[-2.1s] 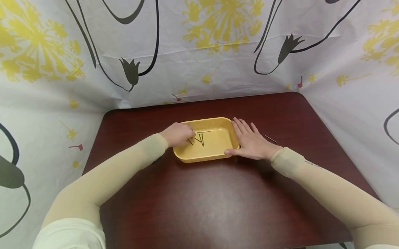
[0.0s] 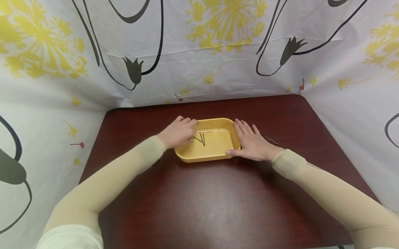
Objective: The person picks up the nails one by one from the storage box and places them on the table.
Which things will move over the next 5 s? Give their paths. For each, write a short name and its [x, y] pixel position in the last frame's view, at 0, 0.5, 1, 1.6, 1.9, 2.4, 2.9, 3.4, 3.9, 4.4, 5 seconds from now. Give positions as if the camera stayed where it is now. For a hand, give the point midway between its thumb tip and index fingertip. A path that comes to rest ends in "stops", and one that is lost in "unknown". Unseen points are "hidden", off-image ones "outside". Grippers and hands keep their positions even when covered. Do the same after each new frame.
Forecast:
thin dark metal nail: hidden [188, 133] [172, 134] [155, 134] [147, 135] [147, 139] [147, 138] hidden hidden hidden hidden
left hand: [195, 137] [187, 132] [165, 129] [148, 136] [145, 138] [146, 141] [147, 138] [154, 130] [166, 123] [180, 122] [197, 129]

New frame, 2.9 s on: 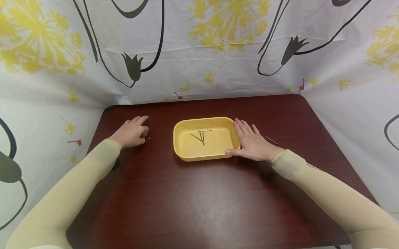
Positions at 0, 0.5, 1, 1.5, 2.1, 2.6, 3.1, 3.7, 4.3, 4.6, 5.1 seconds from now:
left hand: [147, 139] [153, 131] [166, 123] [181, 122] [198, 130] [202, 135] [201, 137] [203, 137] [206, 138] [206, 135] [206, 133]

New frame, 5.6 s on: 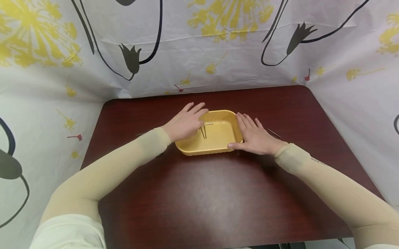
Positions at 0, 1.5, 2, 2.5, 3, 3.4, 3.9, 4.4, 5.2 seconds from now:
left hand: [203, 126] [155, 130] [146, 136] [148, 139] [147, 137] [152, 129] [165, 118] [179, 109] [211, 124]

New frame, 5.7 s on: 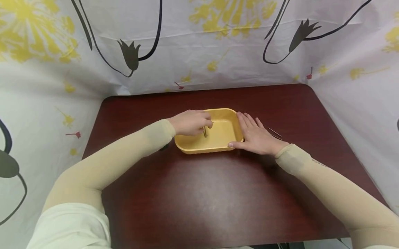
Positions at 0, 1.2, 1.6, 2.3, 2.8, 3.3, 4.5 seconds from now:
left hand: [209, 128] [210, 130] [212, 133] [212, 129] [208, 124] [200, 122] [170, 130]

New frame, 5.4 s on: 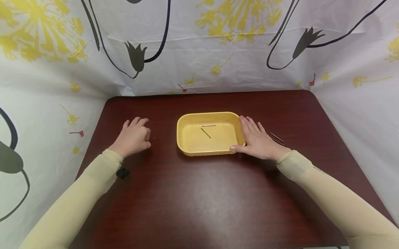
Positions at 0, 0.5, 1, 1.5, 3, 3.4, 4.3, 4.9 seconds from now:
left hand: [150, 143] [142, 146] unknown

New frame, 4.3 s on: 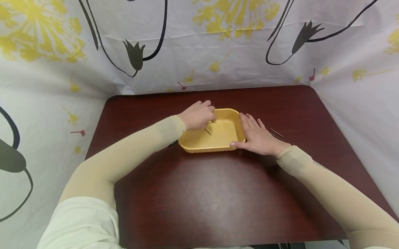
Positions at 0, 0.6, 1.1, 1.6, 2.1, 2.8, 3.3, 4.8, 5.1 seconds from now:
thin dark metal nail: [208, 131] [208, 131] [208, 131] [209, 133] [210, 133] [210, 130] [208, 130] [179, 115] hidden
left hand: [214, 124] [214, 131] [214, 133] [214, 132] [214, 132] [215, 129] [211, 129] [179, 115] [170, 119]

